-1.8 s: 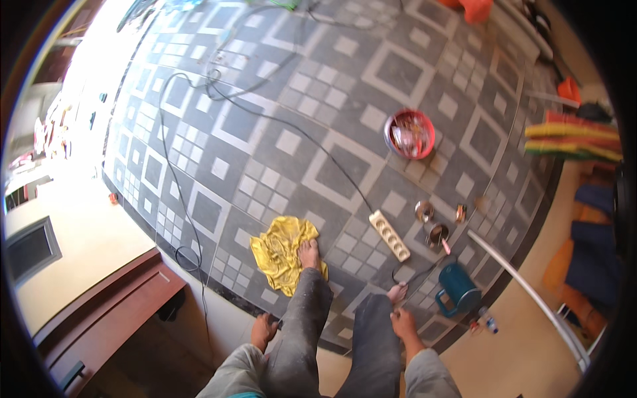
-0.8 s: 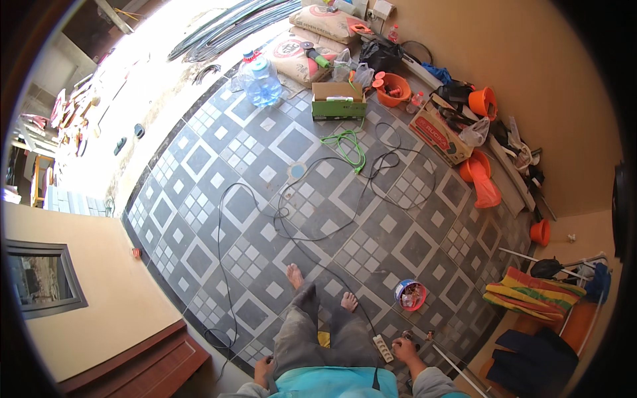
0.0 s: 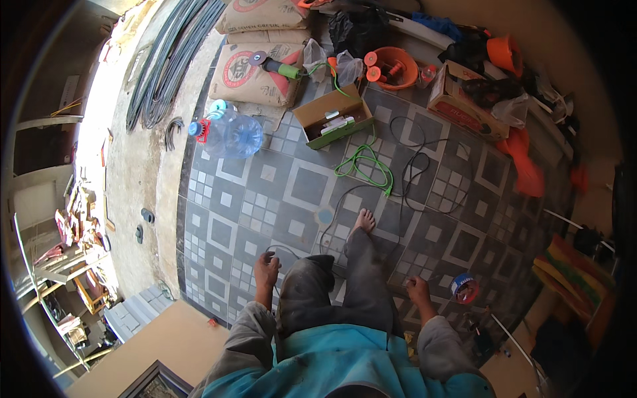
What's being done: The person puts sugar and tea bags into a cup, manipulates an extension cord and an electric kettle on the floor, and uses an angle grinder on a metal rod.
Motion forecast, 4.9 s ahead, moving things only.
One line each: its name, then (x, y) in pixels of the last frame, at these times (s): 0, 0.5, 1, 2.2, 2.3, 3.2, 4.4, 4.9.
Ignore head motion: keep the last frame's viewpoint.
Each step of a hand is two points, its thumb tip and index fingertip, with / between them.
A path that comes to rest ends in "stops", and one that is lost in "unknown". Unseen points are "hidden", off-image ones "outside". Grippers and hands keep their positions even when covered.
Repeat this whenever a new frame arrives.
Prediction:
green and black angle grinder: (278, 68) (278, 68) (274, 68) (497, 348) (497, 359) (450, 349) (447, 335) (449, 337)
green power cord with plug: (368, 167) (368, 167) (366, 175) (412, 387) (410, 387) (414, 314) (410, 314) (408, 313)
left hand: (274, 258)/(273, 254) (266, 76)/(258, 84) (269, 59)/(274, 64) (471, 335)/(491, 276) (471, 347)/(490, 295) (433, 352)/(427, 340) (431, 343)/(425, 331) (434, 343)/(429, 334)
right hand: (407, 281)/(408, 279) (390, 200)/(393, 200) (392, 203)/(397, 201) outside outside (441, 333)/(440, 335) (444, 332)/(444, 330) (443, 331)/(445, 328)

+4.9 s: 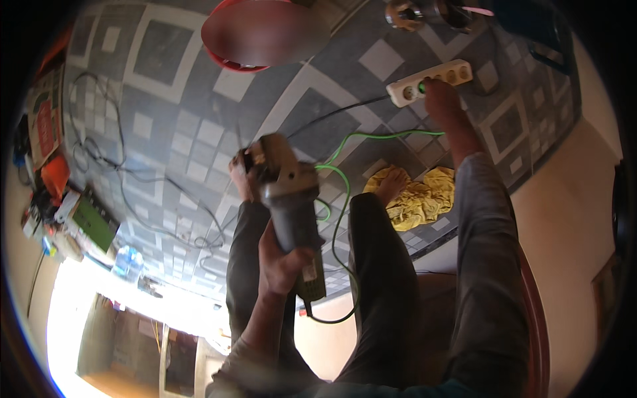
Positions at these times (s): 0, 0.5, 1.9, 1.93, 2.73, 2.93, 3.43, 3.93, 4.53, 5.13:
green and black angle grinder: (293, 214) (257, 222) (245, 217) (242, 216) (190, 166) (184, 137) (187, 121) (188, 127) stops
green power cord with plug: (353, 135) (351, 135) (351, 135) (351, 135) (351, 135) (351, 135) (351, 135) (355, 134) (340, 138) (372, 140)
left hand: (310, 248)/(303, 216) (253, 210)/(270, 190) (246, 219)/(247, 205) (246, 219)/(249, 204) (212, 155)/(202, 164) (205, 131)/(194, 144) (205, 114)/(193, 133) (202, 118)/(191, 142) (400, 94)/(399, 69) (391, 110)/(392, 73)
right hand: (429, 91)/(428, 84) (325, 271)/(319, 264) (306, 255)/(303, 255) (305, 254)/(302, 255) (312, 209)/(315, 200) (375, 188)/(378, 180) (424, 180)/(427, 171) (428, 99)/(436, 91) (411, 96)/(410, 98) (453, 144)/(457, 142)

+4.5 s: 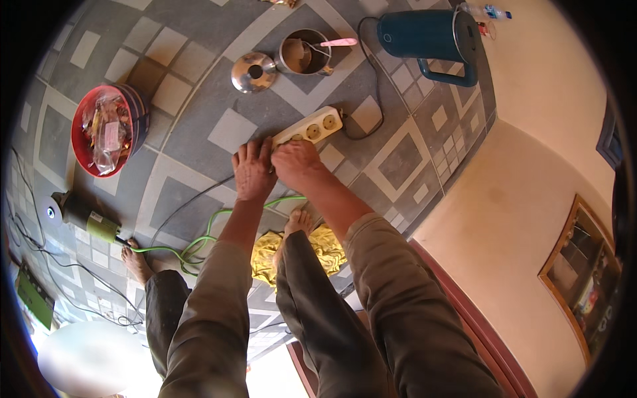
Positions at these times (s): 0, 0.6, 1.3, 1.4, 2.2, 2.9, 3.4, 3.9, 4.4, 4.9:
green power cord with plug: (224, 212) (258, 210) (297, 186) stops
black kettle cord with plug: (344, 112) (344, 112) (354, 120) (358, 122) (371, 117) (288, 143) stops
left hand: (274, 161)/(270, 134) (266, 180)/(261, 141) (269, 167)/(252, 140) (266, 167)/(252, 140) (265, 162)/(250, 140) (278, 153)/(262, 131) (277, 155)/(262, 132) (274, 157)/(261, 133) (263, 163)/(250, 137) (253, 171)/(242, 134)
right hand: (284, 162)/(284, 164) (342, 202)/(347, 197) (352, 125)/(362, 118) (356, 123)/(366, 116) (364, 121)/(370, 116) (303, 137)/(307, 133) (298, 135)/(300, 134) (391, 94)/(404, 87) (457, 73)/(461, 73) (478, 79)/(460, 65)

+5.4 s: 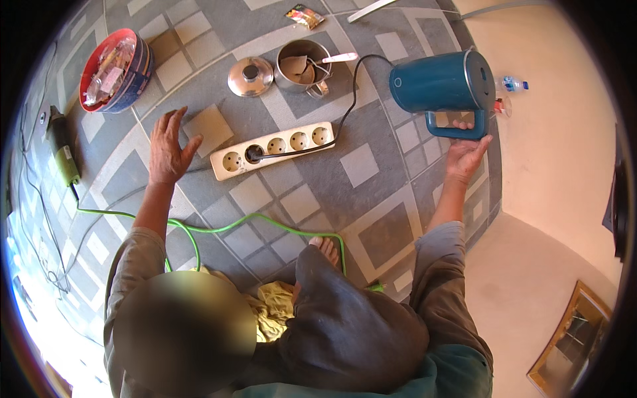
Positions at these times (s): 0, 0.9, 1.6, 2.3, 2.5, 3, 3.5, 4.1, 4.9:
green power cord with plug: (254, 216) (254, 216) (254, 216) (254, 216) (254, 216) (254, 216) (254, 216) (254, 216) (190, 227)
steel mug with tea bags and pink spoon: (303, 67) (303, 67) (303, 67) (303, 67) (303, 67) (301, 61) (318, 27) (308, 29) (308, 29)
left hand: (199, 134)/(184, 107) (178, 106)/(176, 104) (181, 109)/(176, 106) (183, 105)/(178, 104) (185, 104)/(179, 102) (185, 105)/(178, 103) (184, 105)/(179, 102) (192, 105)/(186, 100) (99, 161)/(90, 158)
right hand: (492, 139)/(470, 124) (499, 147)/(475, 130) (503, 144)/(479, 130) (381, 147)/(388, 137) (371, 111)/(382, 99) (320, 87)/(323, 85) (344, 57)/(347, 58) (311, 200)/(312, 191) (277, 213)/(277, 205)

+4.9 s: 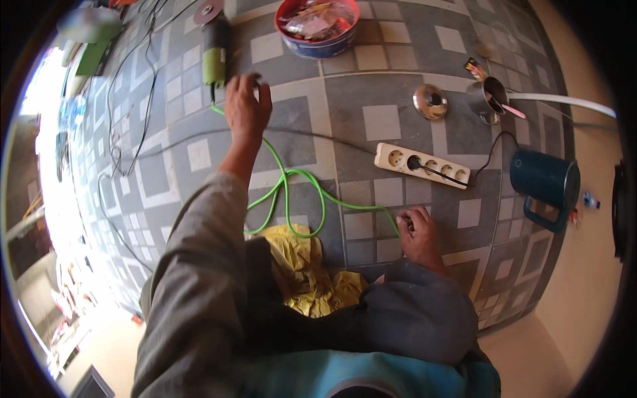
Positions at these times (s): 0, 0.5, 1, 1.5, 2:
green power cord with plug: (309, 189) (307, 177) (264, 127) (221, 17) (265, 25)
left hand: (266, 83)/(261, 74) (292, 135)/(292, 117) (216, 95)/(224, 99) (251, 100)/(212, 95) (251, 73)/(214, 73)
right hand: (401, 218)/(404, 212) (408, 250)/(411, 244) (212, 85)/(204, 75) outside (271, 143)/(251, 115)

